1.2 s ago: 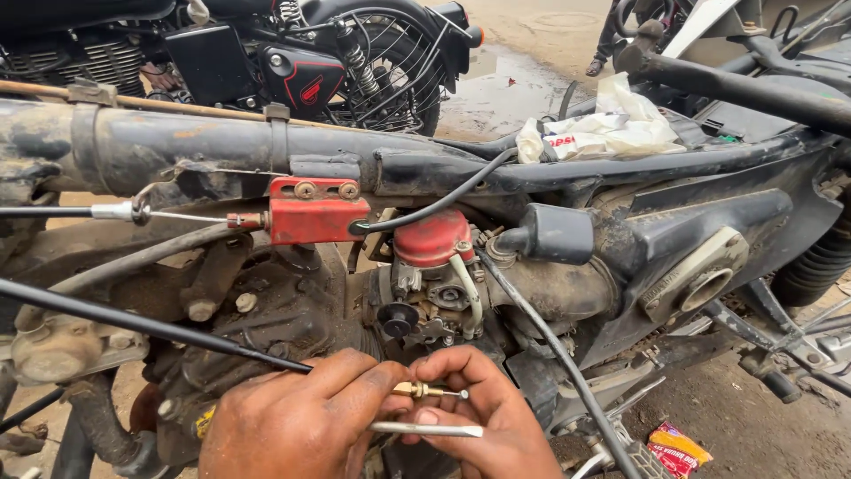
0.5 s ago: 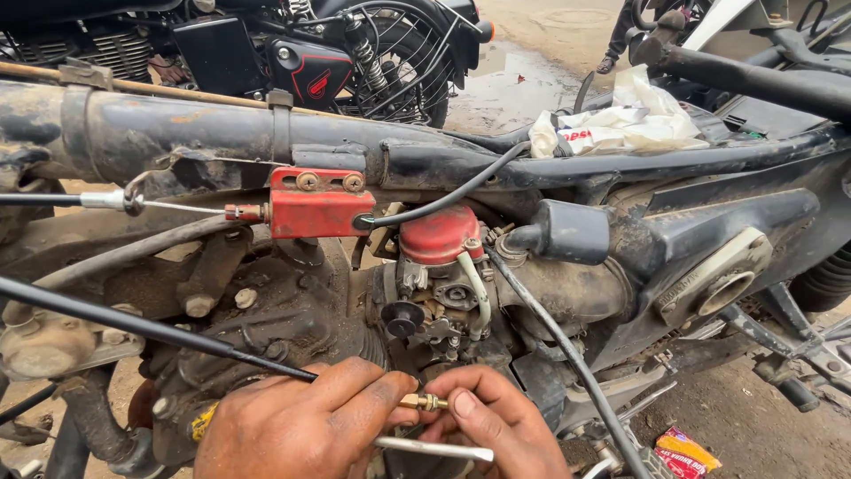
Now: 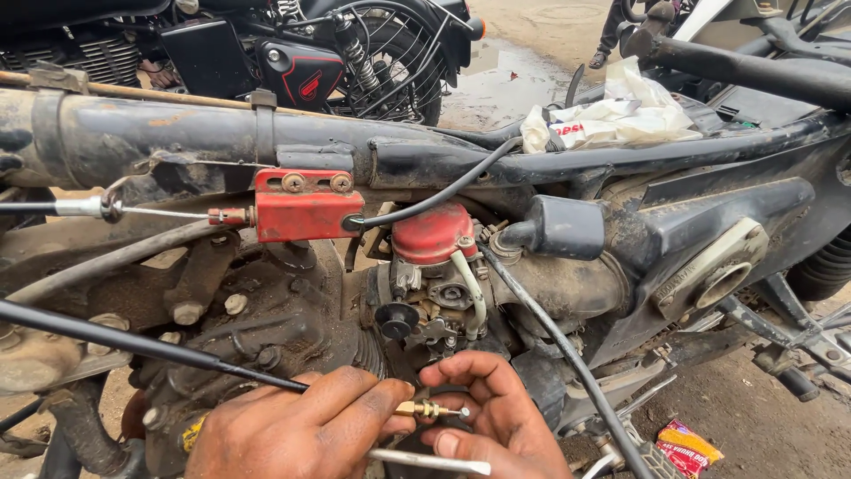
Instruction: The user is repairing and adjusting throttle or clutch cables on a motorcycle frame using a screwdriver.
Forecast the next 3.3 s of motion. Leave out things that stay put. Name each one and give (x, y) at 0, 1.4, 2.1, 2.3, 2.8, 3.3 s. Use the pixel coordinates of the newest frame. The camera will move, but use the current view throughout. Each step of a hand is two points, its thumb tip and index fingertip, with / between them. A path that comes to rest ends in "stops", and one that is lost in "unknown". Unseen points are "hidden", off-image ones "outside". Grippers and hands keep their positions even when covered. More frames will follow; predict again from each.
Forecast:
black control cable with brass adjuster: (197, 359) (200, 359) (198, 336) (199, 331) (192, 316) (206, 314)
flathead screwdriver: (410, 459) (407, 459) (429, 448) (430, 449) (429, 438) (433, 431)
left hand: (379, 437)/(388, 386) (382, 441)/(393, 388) (385, 422)/(399, 380) (382, 424)/(397, 390) (385, 426)/(403, 394) (394, 418)/(408, 386)
right hand: (447, 428)/(444, 375) (451, 415)/(436, 391) (461, 431)/(441, 361) (457, 418)/(442, 391) (463, 399)/(457, 368) (485, 400)/(457, 373)

